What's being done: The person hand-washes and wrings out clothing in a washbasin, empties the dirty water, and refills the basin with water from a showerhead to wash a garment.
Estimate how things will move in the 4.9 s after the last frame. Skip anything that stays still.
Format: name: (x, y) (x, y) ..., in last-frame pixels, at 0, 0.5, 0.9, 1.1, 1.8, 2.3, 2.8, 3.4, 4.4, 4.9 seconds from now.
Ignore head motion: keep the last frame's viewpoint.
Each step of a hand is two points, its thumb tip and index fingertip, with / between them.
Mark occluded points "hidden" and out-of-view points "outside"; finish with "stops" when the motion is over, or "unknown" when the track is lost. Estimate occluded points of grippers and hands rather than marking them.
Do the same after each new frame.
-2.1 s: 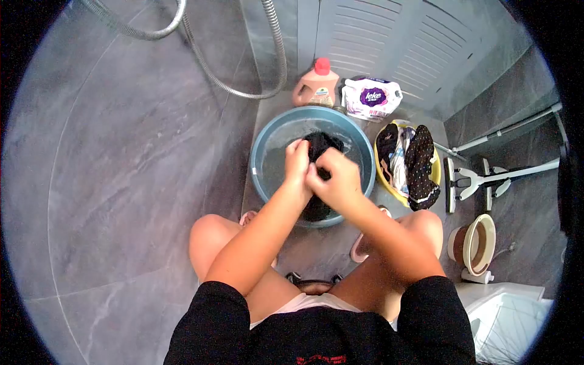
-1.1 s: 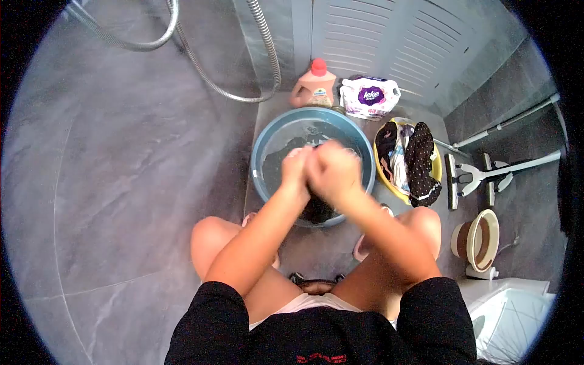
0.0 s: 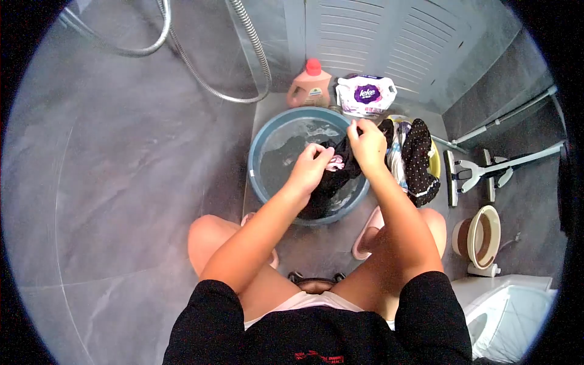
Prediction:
black garment with pink print: (332, 178) (300, 165) (295, 156) (309, 151) (323, 166) (324, 151) (315, 150) (327, 176) (343, 185) (333, 181)
left hand: (326, 149)/(327, 154) (297, 133)/(297, 115) (253, 115)/(261, 88) (247, 111)/(249, 89) (314, 137)/(308, 137) (308, 133)/(299, 125) (300, 155)/(309, 148) (320, 157)/(331, 154) (338, 170)/(345, 178) (321, 155)/(333, 158)
right hand: (352, 123)/(356, 130) (305, 191)/(315, 174) (327, 162)/(323, 149) (357, 136)/(347, 123) (324, 154)/(324, 128) (352, 126)/(351, 119) (297, 174)/(303, 166) (330, 127)/(329, 124) (353, 133)/(353, 135) (352, 131)/(350, 129)

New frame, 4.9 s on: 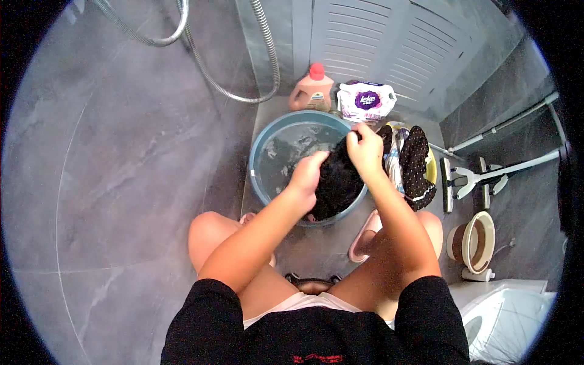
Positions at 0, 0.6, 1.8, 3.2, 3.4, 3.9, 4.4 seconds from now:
black garment with pink print: (337, 181) (314, 192) (332, 195) (319, 162) (321, 159) (310, 165) (299, 163)
left hand: (326, 154)/(338, 158) (313, 146)/(320, 151) (326, 165)/(338, 171) (310, 135)/(299, 135) (299, 148)/(289, 140) (302, 164)/(301, 151) (311, 183)/(307, 165)
right hand: (356, 133)/(354, 132) (322, 164)/(322, 161) (336, 157)/(340, 159) (361, 119)/(361, 113) (366, 121)/(371, 118) (329, 169)/(338, 161) (327, 187)/(335, 173)

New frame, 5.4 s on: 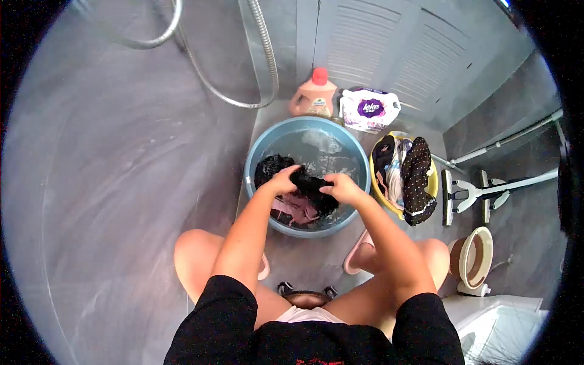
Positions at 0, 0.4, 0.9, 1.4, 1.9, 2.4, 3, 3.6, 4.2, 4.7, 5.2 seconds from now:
black garment with pink print: (297, 190) (309, 199) (308, 186) (303, 178) (311, 163) (303, 209) (317, 161) (284, 164) (291, 171) (295, 167) (302, 172)
left hand: (295, 187)/(299, 167) (305, 188)/(304, 172) (323, 172)/(316, 163) (287, 186)/(282, 154) (304, 132)/(317, 139) (291, 139)/(301, 148) (303, 151)/(315, 167) (286, 134)/(295, 147) (289, 148)/(295, 155) (296, 155)/(307, 160) (303, 157)/(309, 161)
right hand: (322, 193)/(325, 186) (339, 189)/(341, 173) (337, 188)/(333, 166) (350, 155)/(345, 136) (338, 142)/(340, 124) (289, 158)/(295, 163) (327, 113)/(329, 118) (250, 226)/(268, 218) (271, 202)/(282, 205) (286, 182)/(296, 186) (285, 195)/(294, 198)

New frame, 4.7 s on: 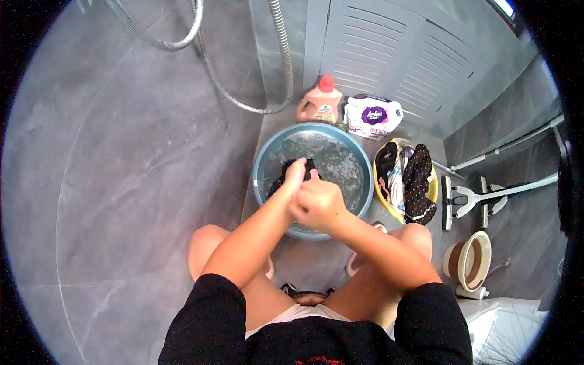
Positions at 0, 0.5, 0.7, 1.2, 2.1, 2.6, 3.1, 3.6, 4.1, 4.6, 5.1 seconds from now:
black garment with pink print: (306, 172) (313, 176) (324, 181) (324, 180) (320, 181) (319, 190) (342, 168) (318, 190) (307, 178) (306, 175) (326, 175)
left hand: (306, 160)/(316, 165) (312, 162)/(318, 166) (321, 162)/(332, 164) (315, 161)/(327, 162) (309, 167)/(322, 164) (316, 167)/(326, 169) (323, 163)/(336, 177) (319, 151)/(335, 170) (321, 162)/(334, 170) stops
right hand: (300, 186)/(309, 189) (299, 197)/(307, 200) (332, 149)/(332, 157) (333, 147)/(333, 156) (319, 148)/(323, 156) (319, 169)/(322, 174) (371, 120)/(374, 137) (285, 252)/(304, 255) (318, 186)/(329, 193) (329, 169)/(332, 175) (310, 193)/(319, 199)

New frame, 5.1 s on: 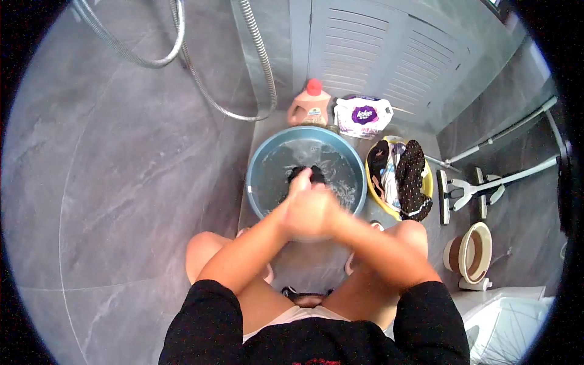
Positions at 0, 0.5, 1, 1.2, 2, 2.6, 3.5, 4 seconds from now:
black garment with pink print: (313, 176) (310, 177) (323, 194) (323, 182) (326, 163) (316, 178) (324, 194) (300, 175)
left hand: (304, 164)/(320, 168) (298, 151)/(316, 158) (332, 173)/(329, 179) (314, 159)/(317, 169) (327, 178)/(320, 160) (302, 155)/(313, 150) (315, 161)/(321, 166) (288, 137)/(294, 135)
right hand: (296, 195)/(306, 200) (299, 219)/(308, 218) (335, 165)/(328, 169) (356, 156)/(355, 156) (342, 136)/(345, 120) (343, 141)/(337, 135) (323, 146)/(330, 154) (310, 192)/(314, 194)

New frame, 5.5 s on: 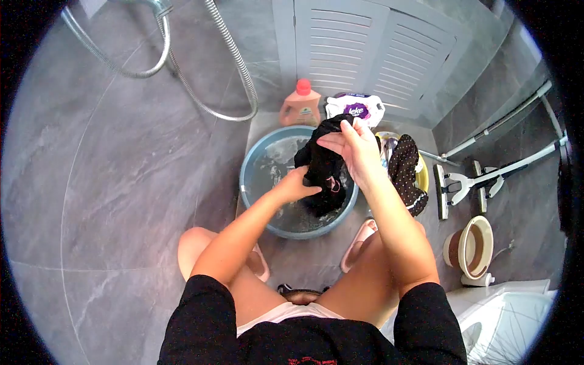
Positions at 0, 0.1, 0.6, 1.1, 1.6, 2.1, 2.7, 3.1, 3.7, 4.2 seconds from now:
black garment with pink print: (324, 167) (324, 166) (308, 164) (297, 168) (291, 164) (276, 169) (256, 168) (291, 171) (301, 183) (283, 182)
left hand: (318, 186)/(313, 168) (311, 181)/(307, 171) (269, 133)/(269, 139) (262, 141)/(252, 141) (243, 147)/(242, 139) (237, 129)/(243, 127) (211, 121)/(217, 118) (268, 139)/(262, 134) (292, 154)/(295, 156) (265, 148)/(262, 152)
right hand: (344, 121)/(338, 122) (354, 117)/(346, 117) (370, 125)/(377, 133) (365, 116)/(363, 126) (364, 112)/(363, 122) (313, 150)/(320, 146) (297, 165)/(298, 164) (318, 135)/(321, 138) (312, 165)/(314, 157) (329, 171)/(328, 166)

